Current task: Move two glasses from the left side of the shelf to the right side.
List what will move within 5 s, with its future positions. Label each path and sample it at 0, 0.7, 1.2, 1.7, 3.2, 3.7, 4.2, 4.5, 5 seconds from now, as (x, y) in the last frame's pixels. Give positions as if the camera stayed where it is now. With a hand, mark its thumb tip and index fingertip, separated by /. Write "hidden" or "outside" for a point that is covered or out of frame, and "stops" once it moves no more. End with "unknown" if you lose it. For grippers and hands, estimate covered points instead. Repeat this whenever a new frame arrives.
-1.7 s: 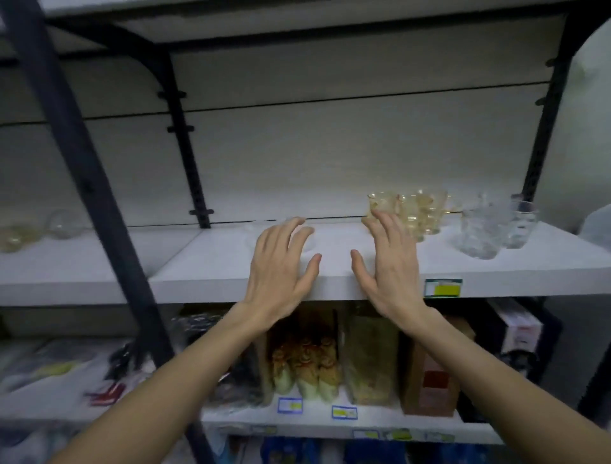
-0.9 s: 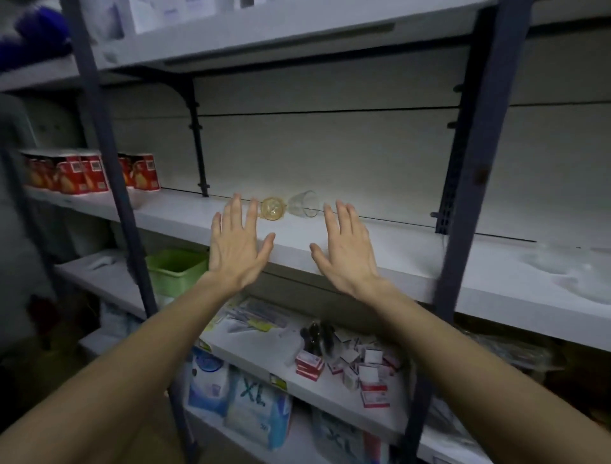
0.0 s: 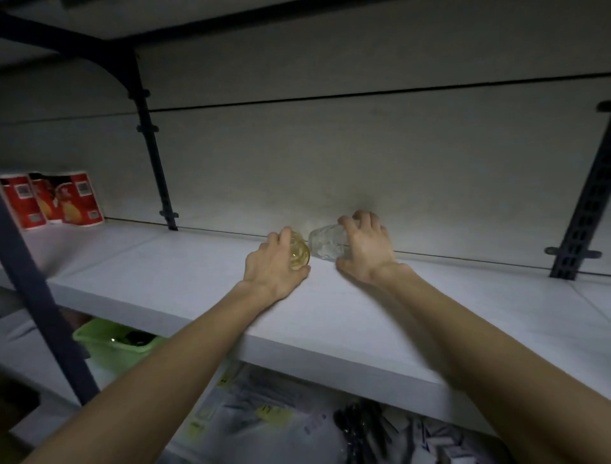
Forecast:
yellow glass mug: (295, 253) (294, 258) (432, 364) hidden outside stops
clear patterned tumbler: (330, 243) (372, 264) (600, 363) hidden hidden hidden hidden hidden hidden
left hand: (310, 267)/(288, 234) (307, 275)/(282, 246) (510, 449)/(437, 345) unknown
right hand: (340, 262)/(343, 222) (353, 280)/(392, 250) outside unknown

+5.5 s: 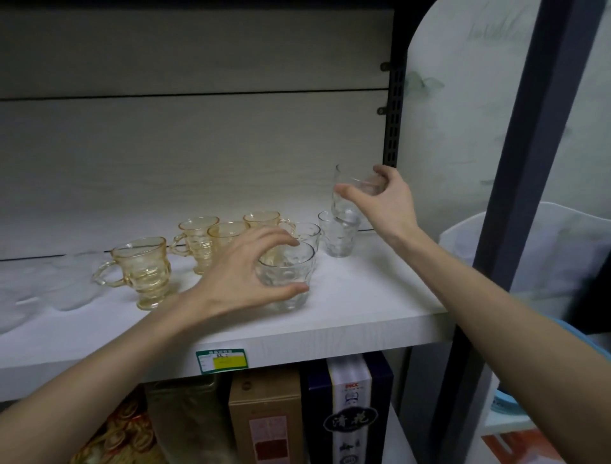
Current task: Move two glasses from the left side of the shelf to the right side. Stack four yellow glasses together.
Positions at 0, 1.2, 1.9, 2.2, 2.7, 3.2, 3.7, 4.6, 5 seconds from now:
yellow glass mug: (145, 272) (145, 272) (145, 272) (145, 272) (151, 270) (151, 270) (173, 275) (191, 265) (191, 265)
clear patterned tumbler: (356, 195) (346, 229) (356, 237) stops
clear patterned tumbler: (286, 275) (303, 233) (305, 251) stops
yellow glass mug: (229, 242) (229, 242) (229, 242) (229, 242) (233, 254) (232, 257) (228, 264) (236, 262) (236, 262)
yellow glass mug: (200, 242) (200, 242) (200, 242) (200, 242) (200, 242) (200, 242) (200, 242) (184, 237) (190, 237)
yellow glass mug: (264, 230) (264, 230) (264, 230) (264, 230) (264, 230) (264, 230) (264, 230) (230, 237) (230, 236)
left hand: (305, 282)/(298, 242) (322, 228)/(304, 189) (299, 208)/(281, 176) (204, 213)/(190, 197) (188, 238)/(188, 215) (181, 226)/(170, 208) (193, 243)/(188, 216) (167, 219)/(182, 214) (192, 220)/(203, 220)
right hand: (338, 186)/(373, 166) (329, 223)/(359, 201) (332, 213)/(369, 179) (236, 213)/(244, 179) (204, 250)/(224, 225) (214, 247)/(227, 221) (216, 254)/(217, 228) (227, 220)/(239, 231) (238, 216)/(240, 228)

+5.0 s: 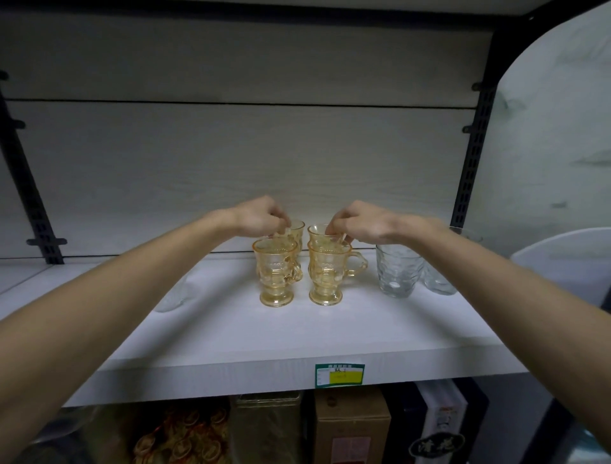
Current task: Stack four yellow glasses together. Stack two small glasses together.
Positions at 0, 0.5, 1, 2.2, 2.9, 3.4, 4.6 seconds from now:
yellow glass mug: (275, 272) (275, 272) (277, 273) (265, 284) stops
yellow glass mug: (327, 273) (327, 273) (328, 274) (319, 283) (321, 283) (331, 281) (331, 281)
yellow glass mug: (288, 245) (288, 248) (279, 256) stops
yellow glass mug: (324, 246) (323, 246) (314, 254) stops
small ribbed glass cup: (92, 307) (92, 307) (92, 307) (92, 307) (92, 307) (92, 307) (118, 300)
small ribbed glass cup: (171, 296) (171, 296) (171, 296) (171, 296) (171, 296) (171, 296) (159, 291)
left hand: (281, 227)/(288, 229) (305, 219)/(289, 243) (286, 250)/(290, 238) (272, 251)/(277, 257) (271, 247)/(284, 246) (146, 237)/(151, 236) (99, 305)/(102, 315)
right hand: (334, 226)/(330, 238) (323, 220)/(323, 238) (322, 244)/(319, 242) (323, 235)/(322, 237) (317, 252)/(315, 251) (189, 231)/(184, 218) (138, 307)/(173, 261)

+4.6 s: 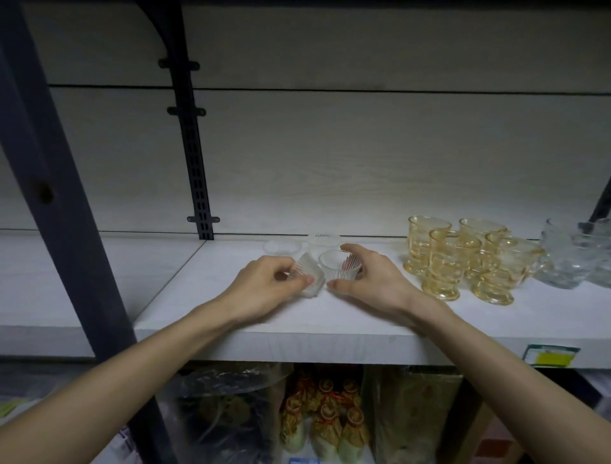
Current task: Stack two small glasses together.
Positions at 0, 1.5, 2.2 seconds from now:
small ribbed glass cup: (305, 275) (291, 253) (296, 257)
small ribbed glass cup: (339, 269) (334, 252) (341, 258)
left hand: (311, 278)/(303, 287) (306, 269)/(291, 233) (313, 275)/(290, 236)
right hand: (329, 282)/(342, 242) (320, 264)/(342, 235) (322, 277)/(365, 237)

